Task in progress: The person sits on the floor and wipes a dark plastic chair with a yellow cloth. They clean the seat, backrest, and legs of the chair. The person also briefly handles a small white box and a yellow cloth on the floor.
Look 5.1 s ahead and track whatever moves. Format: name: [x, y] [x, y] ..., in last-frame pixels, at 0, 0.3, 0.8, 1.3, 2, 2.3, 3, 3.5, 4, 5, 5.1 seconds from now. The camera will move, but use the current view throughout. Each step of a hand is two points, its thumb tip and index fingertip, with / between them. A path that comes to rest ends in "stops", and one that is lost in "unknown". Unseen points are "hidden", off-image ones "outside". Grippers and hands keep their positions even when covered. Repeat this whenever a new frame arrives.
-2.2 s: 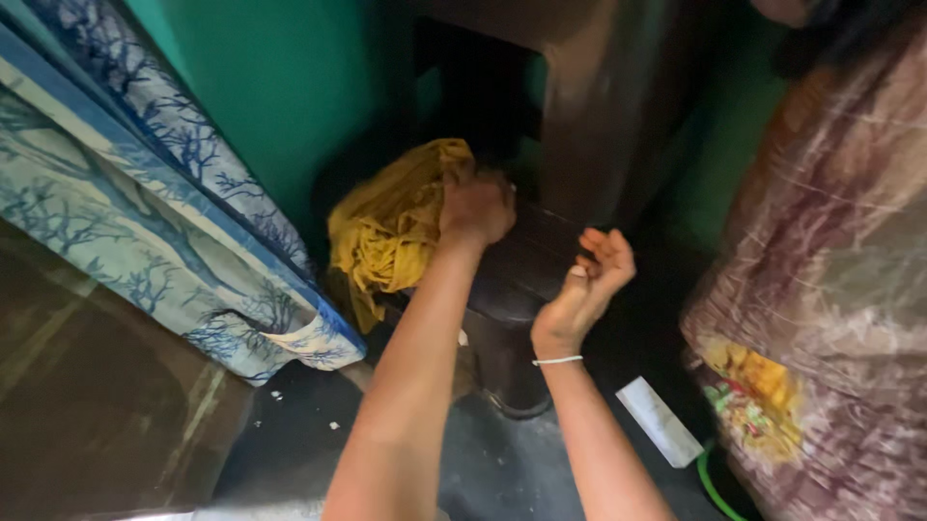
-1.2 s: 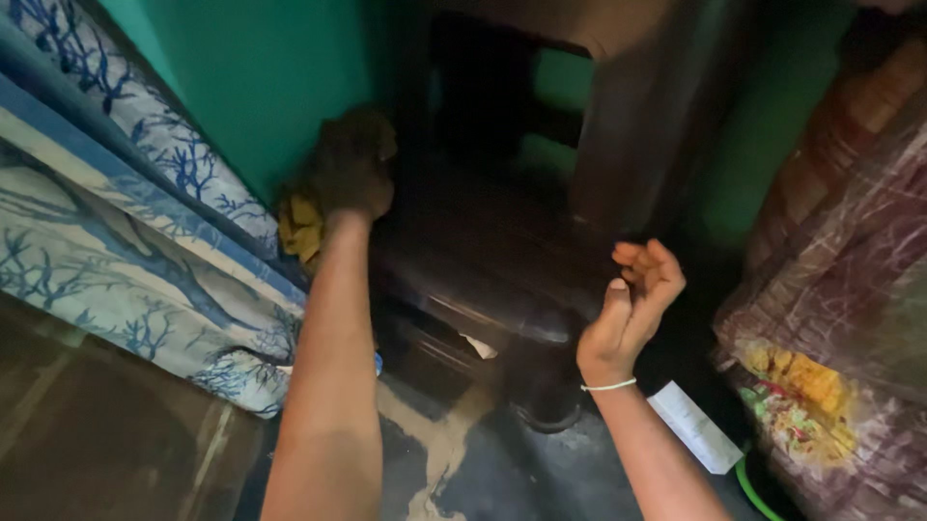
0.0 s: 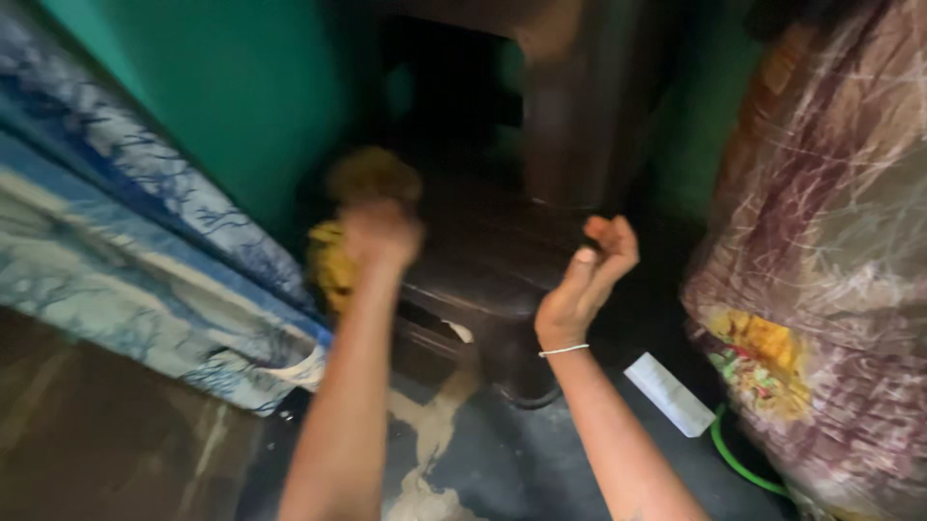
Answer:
yellow cloth: [355, 217] [454, 286] [425, 249] [479, 291] [508, 294] [488, 191] [481, 204] [487, 187] [518, 161] [517, 175] [510, 184]
left hand: [406, 212]/[392, 203] [541, 289]/[541, 269] [490, 234]/[484, 205] [567, 275]/[566, 255] [625, 267]/[629, 245] [596, 102]/[614, 45] [532, 190]/[574, 172] [511, 95]/[524, 62] [621, 171]/[626, 143] [608, 164]/[627, 138] [599, 193]/[617, 167]
right hand: [585, 248]/[617, 216] [616, 261]/[636, 236] [546, 429]/[563, 353] [549, 435]/[556, 367] [541, 442]/[557, 369] [540, 445]/[552, 371] [528, 454]/[549, 375] [534, 464]/[538, 386] [527, 445]/[535, 370] [534, 458]/[540, 377] [536, 456]/[544, 374]

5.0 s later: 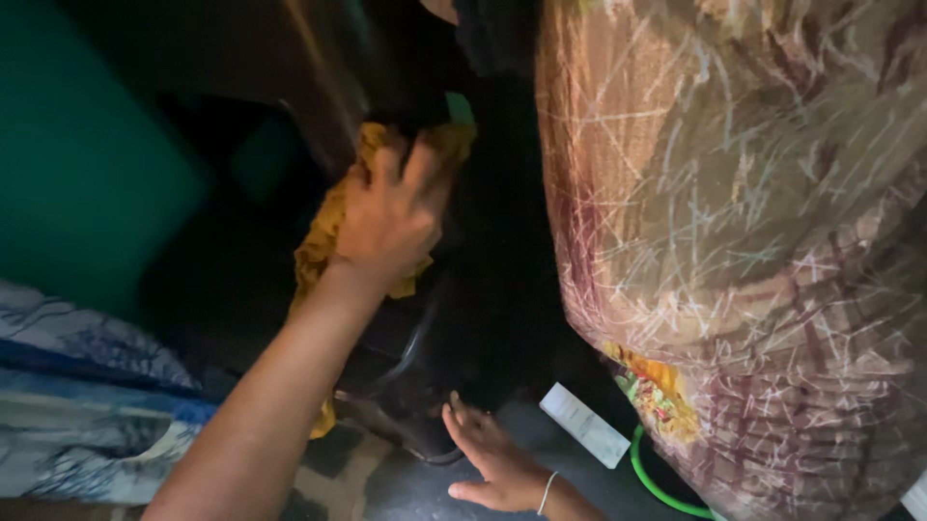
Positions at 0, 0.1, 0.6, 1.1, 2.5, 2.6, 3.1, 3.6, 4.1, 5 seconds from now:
yellow cloth: [340, 224] [344, 232] [333, 230] [342, 293] [569, 399] [556, 399] [440, 387] [476, 434] [483, 441] [485, 437]
left hand: [436, 194]/[447, 165] [440, 222]/[453, 192] [426, 217]/[429, 186] [467, 282]/[464, 254] [472, 395]/[454, 342] [387, 366]/[366, 327] [405, 326]/[366, 280] [411, 325]/[366, 280] [417, 317]/[377, 274] [418, 320]/[379, 276]
right hand: [453, 493]/[448, 407] [453, 491]/[449, 404] [446, 492]/[439, 406] [457, 498]/[449, 411] [579, 389]/[631, 328] [556, 405]/[616, 337] [427, 401]/[448, 351] [471, 391]/[493, 364] [484, 366]/[493, 346] [488, 368]/[498, 356]

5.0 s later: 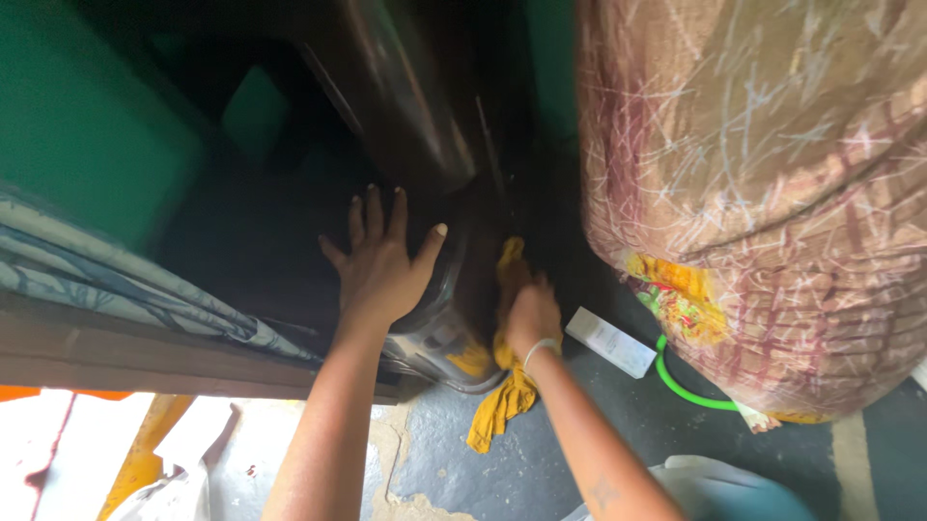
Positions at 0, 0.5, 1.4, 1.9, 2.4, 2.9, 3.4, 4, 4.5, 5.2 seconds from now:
yellow cloth: [507, 347] [514, 351] [503, 164] [484, 246] [502, 308] [533, 233] [533, 263] [544, 264] [521, 262] [524, 318]
right hand: [508, 284]/[516, 272] [509, 255]/[510, 247] [478, 159]/[507, 115] [483, 220]/[494, 189] [498, 297]/[510, 273] [517, 200]/[540, 179] [536, 181]/[542, 163] [550, 151]/[548, 145] [499, 269]/[523, 243] [493, 340]/[501, 316]

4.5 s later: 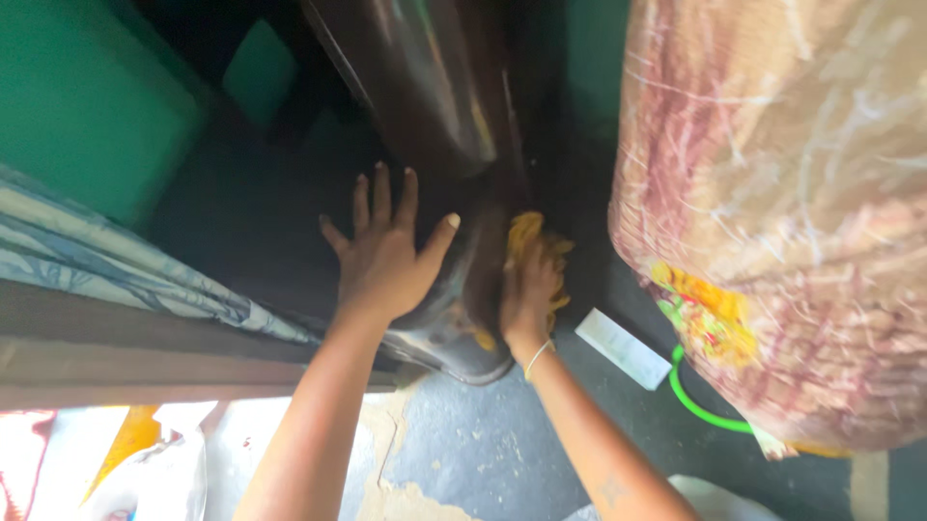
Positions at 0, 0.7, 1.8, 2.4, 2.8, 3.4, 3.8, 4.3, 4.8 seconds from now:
yellow cloth: [533, 260] [531, 320] [501, 386] [522, 423] stops
small white box with blue end: [623, 349] [623, 349] [623, 349] [623, 349] [601, 340] [566, 415] [575, 471] outside outside
left hand: [454, 221]/[406, 171] [451, 222]/[404, 173] [424, 213]/[400, 179] [407, 374]/[393, 354] [415, 352]/[417, 345] [564, 396]/[542, 339] [544, 415]/[547, 351] [502, 401]/[522, 343] [378, 338]/[375, 320]
right hand: [509, 265]/[537, 239] [496, 341]/[506, 316] [499, 383]/[511, 334] [589, 381]/[594, 328] [599, 358]/[615, 316] [580, 419]/[563, 377] [571, 455]/[577, 396] outside [629, 420]/[641, 405]

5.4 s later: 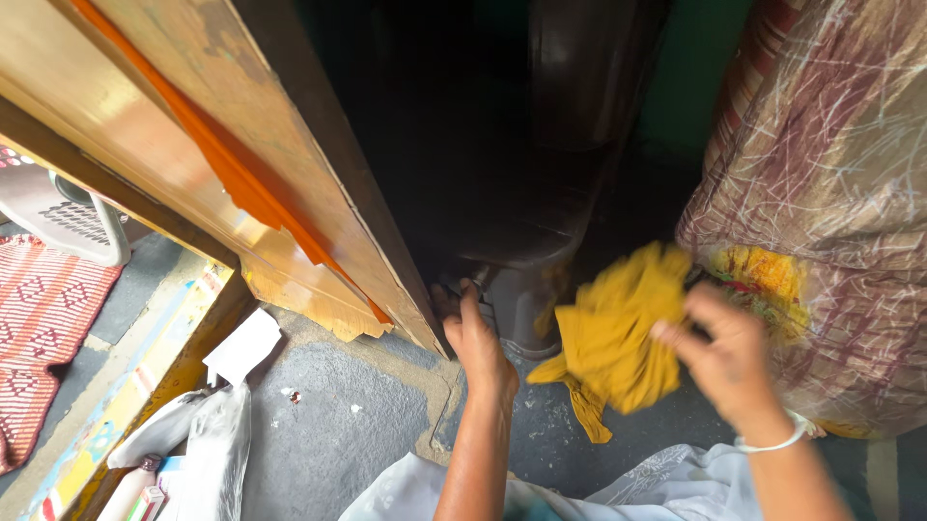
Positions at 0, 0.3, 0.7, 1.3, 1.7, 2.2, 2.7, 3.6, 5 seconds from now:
yellow cloth: [620, 333] [574, 236] [537, 187] [536, 203] [514, 215] [544, 198] [554, 182] [560, 203] [532, 228]
left hand: [463, 283]/[443, 275] [482, 283]/[468, 271] [471, 292]/[468, 293] [461, 288]/[482, 275] [463, 291]/[479, 272] [473, 301]/[495, 289] [456, 288]/[471, 284] [457, 288]/[470, 285] [443, 285]/[465, 271]
right hand: [653, 329]/[662, 314] [550, 229]/[577, 165] [387, 221]/[375, 199] [499, 251]/[480, 211] [469, 253]/[457, 218] [352, 192]/[336, 172] [478, 213]/[466, 182] [565, 187]/[569, 161] [543, 223]/[551, 191]

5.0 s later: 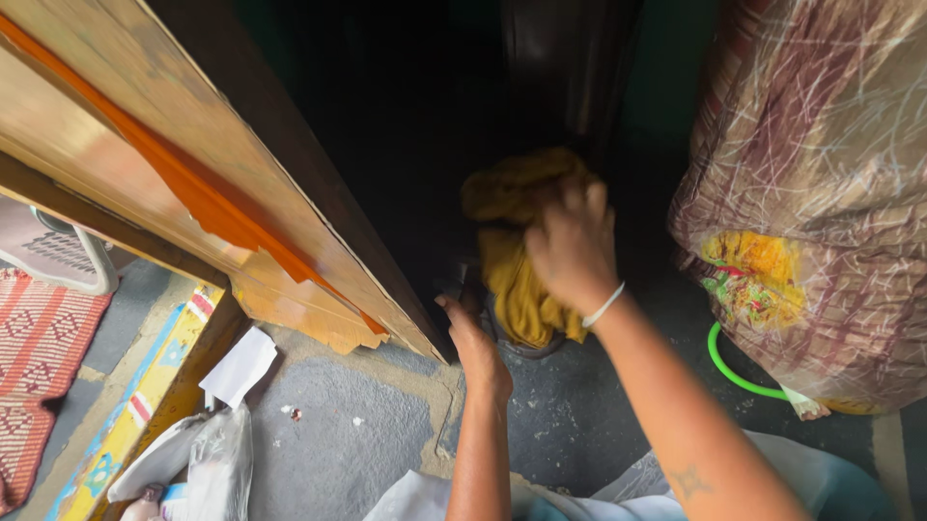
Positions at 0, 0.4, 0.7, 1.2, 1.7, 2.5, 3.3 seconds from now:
yellow cloth: [524, 239] [541, 233] [515, 308] [520, 309] [554, 350] [541, 355] [561, 333]
left hand: [438, 302]/[462, 283] [441, 301]/[459, 289] [441, 300]/[470, 281] [428, 298]/[467, 287] [422, 301]/[449, 278] [425, 293]/[438, 280] [426, 294]/[453, 301]
right hand: [536, 232]/[542, 199] [536, 216]/[542, 175] [491, 337]/[483, 317] [494, 340]/[492, 320] [510, 374]/[497, 359] [542, 348]/[565, 318] [552, 329]/[556, 311]

